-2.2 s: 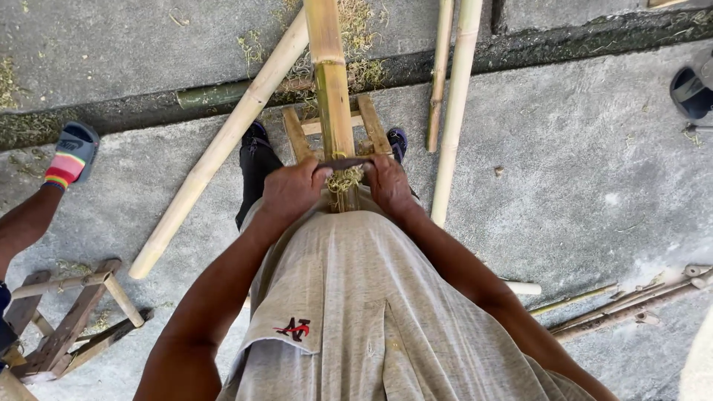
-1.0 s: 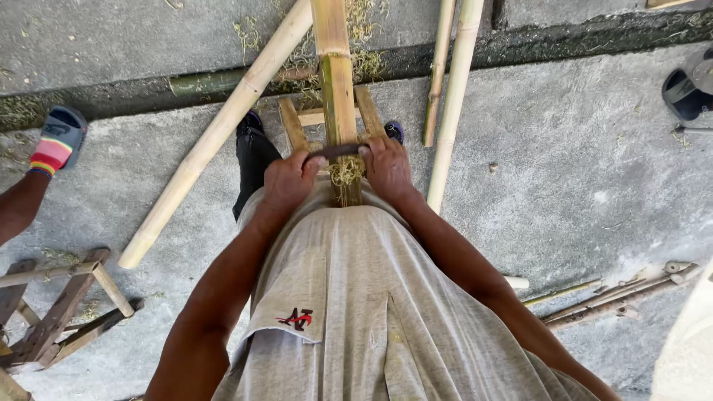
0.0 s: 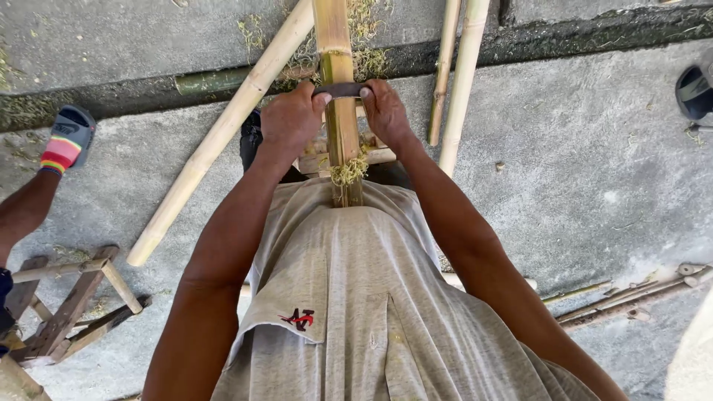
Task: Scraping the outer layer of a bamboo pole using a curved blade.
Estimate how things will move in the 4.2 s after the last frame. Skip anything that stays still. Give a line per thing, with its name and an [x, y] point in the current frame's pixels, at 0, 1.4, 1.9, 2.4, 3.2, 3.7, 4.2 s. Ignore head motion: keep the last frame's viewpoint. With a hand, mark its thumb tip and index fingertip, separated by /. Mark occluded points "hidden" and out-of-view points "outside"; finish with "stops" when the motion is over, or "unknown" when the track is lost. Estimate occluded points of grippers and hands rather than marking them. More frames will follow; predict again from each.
curved blade: [342, 89] [334, 113] [334, 99] [335, 96] [340, 84] [338, 76] [337, 86]
left hand: [327, 95]/[309, 102] [318, 125]/[313, 114] [304, 98]/[306, 92] [295, 72]/[288, 75] [299, 64]/[295, 69] stops
right hand: [366, 89]/[366, 96] [361, 108]/[362, 101] [376, 70]/[372, 91] [379, 76]/[372, 94] [387, 65]/[374, 79] [388, 72]/[379, 87] [389, 78]/[378, 84]

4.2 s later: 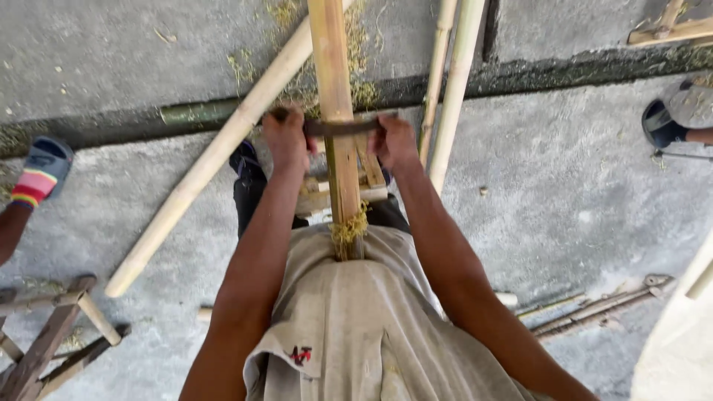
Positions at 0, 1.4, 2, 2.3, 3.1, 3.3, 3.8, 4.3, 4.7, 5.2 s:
curved blade: [334, 128] [331, 140] [335, 148] [331, 144] [334, 133] [336, 123] [279, 141] [289, 158] [304, 154] [325, 127]
thick yellow-green bamboo pole: [336, 120] [336, 120] [336, 120] [336, 120] [340, 113] [337, 104] [330, 110] [337, 128] stops
clump of bamboo shavings: [350, 228] [350, 228] [350, 228] [350, 228] [350, 228] [350, 228] [350, 228] [346, 238] [400, 204] [425, 119]
left hand: [299, 106]/[293, 111] [296, 129]/[301, 136] [297, 121]/[295, 129] [295, 116]/[293, 123] [301, 114]/[293, 118] [299, 106]/[290, 111] [231, 132]/[223, 131] [241, 146]/[236, 147] [261, 136]/[250, 132] [284, 112]/[270, 106]
right hand: [385, 120]/[374, 126] [374, 120]/[361, 133] [383, 122]/[373, 129] [377, 125]/[367, 134] [331, 193]/[339, 168] [330, 188]/[338, 161] [347, 197]/[352, 161] [337, 233]/[334, 222] [387, 200]/[390, 197] [375, 110]/[366, 119]

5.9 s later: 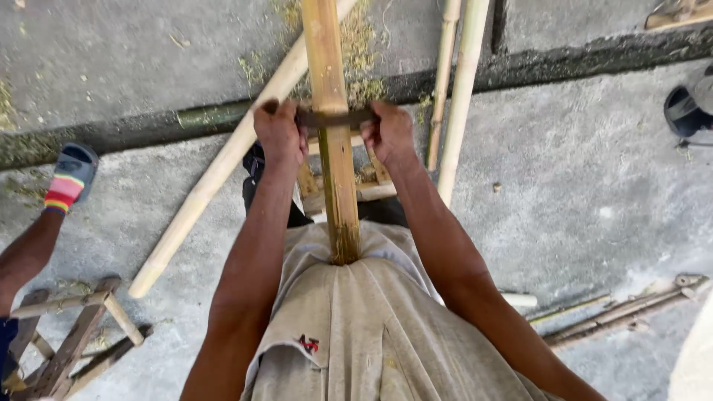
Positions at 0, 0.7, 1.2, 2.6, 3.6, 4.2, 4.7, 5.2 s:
curved blade: [329, 119] [329, 111] [331, 110] [334, 136] [333, 105] [324, 102] [327, 122] [329, 121]
left hand: [291, 109]/[283, 107] [291, 102]/[282, 102] [292, 106]/[288, 106] [298, 115]/[283, 105] [289, 88]/[263, 83] [308, 112]/[297, 116] [310, 132]/[306, 138] [310, 129]/[302, 121]
right hand: [376, 99]/[367, 104] [379, 102]/[372, 113] [380, 99]/[369, 113] [382, 107]/[377, 118] [380, 81]/[373, 87] [353, 89]/[366, 86] [354, 111]/[368, 118] [358, 111]/[367, 119]

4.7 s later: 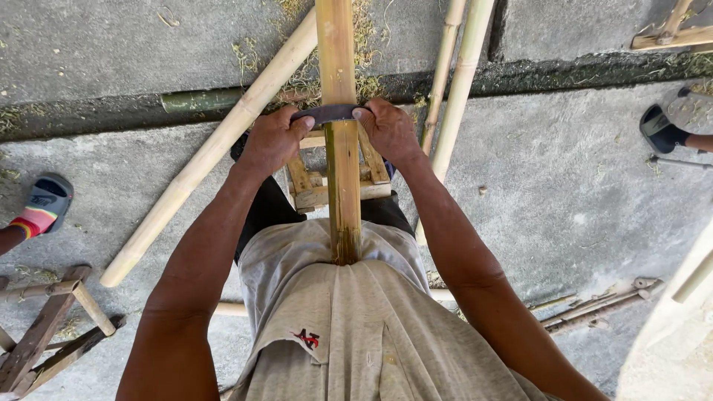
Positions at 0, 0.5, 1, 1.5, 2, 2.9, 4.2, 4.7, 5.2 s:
curved blade: [329, 113] [331, 112] [332, 111] [328, 102] [330, 108] [330, 109] [335, 112] [333, 91] [338, 104]
left hand: [312, 121]/[307, 127] [313, 118]/[304, 109] [314, 119]/[304, 119] [309, 112]/[299, 107] [310, 115]/[306, 117] [314, 114]/[312, 126] [315, 119]/[306, 127] [312, 98]/[310, 111] [322, 109]/[315, 118]
right hand: [357, 103]/[369, 112] [360, 103]/[368, 113] [361, 108]/[366, 115] [356, 105]/[368, 112] [360, 107]/[372, 116] [353, 99]/[370, 105] [363, 98]/[375, 108] [363, 93]/[377, 107] [369, 105]/[383, 116]

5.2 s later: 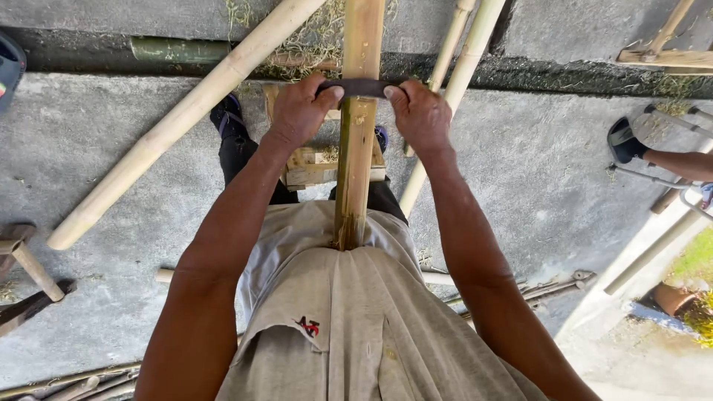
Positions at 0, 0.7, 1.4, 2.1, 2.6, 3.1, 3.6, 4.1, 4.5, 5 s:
curved blade: [356, 87] [287, 79] [185, 166] [328, 83] [339, 104] [336, 61] [350, 64] [303, 2] [228, 163] [212, 227]
thick yellow-green bamboo pole: [360, 101] [360, 101] [352, 91] [338, 86] [339, 74] [346, 84] [351, 83] [385, 68] [428, 71] [408, 90]
left hand: [340, 90]/[330, 97] [264, 107]/[268, 121] [179, 184]/[189, 197] [304, 93]/[300, 102] [313, 111]/[305, 124] [314, 69]/[304, 82] [333, 66]/[315, 75] [281, 27]/[277, 41] [221, 184]/[223, 202] [216, 258]/[223, 272]
right hand: [388, 93]/[399, 106] [367, 159]/[389, 118] [360, 57]/[359, 43] [321, 208]/[321, 191] [325, 203]/[319, 189] [321, 199]/[336, 183] [324, 200]/[346, 181] [357, 204]/[353, 187] [401, 224]/[394, 183] [385, 213]/[374, 193]

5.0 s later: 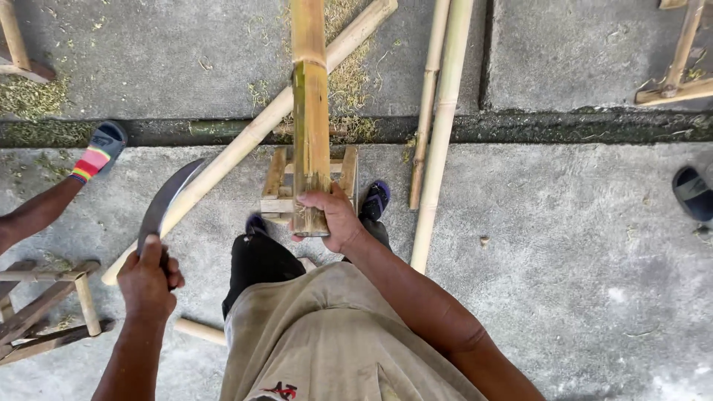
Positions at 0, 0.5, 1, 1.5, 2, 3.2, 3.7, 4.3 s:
curved blade: [158, 207] [120, 255] [106, 271] [131, 278] [122, 255] [135, 213] [133, 168] [137, 178]
thick yellow-green bamboo pole: [310, 76] [259, 81] [234, 87] [234, 72] [234, 67] [210, 17] [242, 15] [225, 17]
left hand: [156, 235]/[162, 252] [121, 278]/[130, 291] [111, 289]/[115, 300] [134, 295]/[136, 306] [123, 275]/[124, 287] [137, 233]/[140, 245] [130, 185]/[129, 197] [139, 193]/[144, 206]
right hand: [302, 195]/[306, 184] [284, 189]/[275, 184] [244, 162]/[263, 149] [239, 145]/[265, 136] [231, 139]/[258, 134] [207, 117]/[212, 114] [236, 128]/[244, 129] [211, 94]/[226, 95]

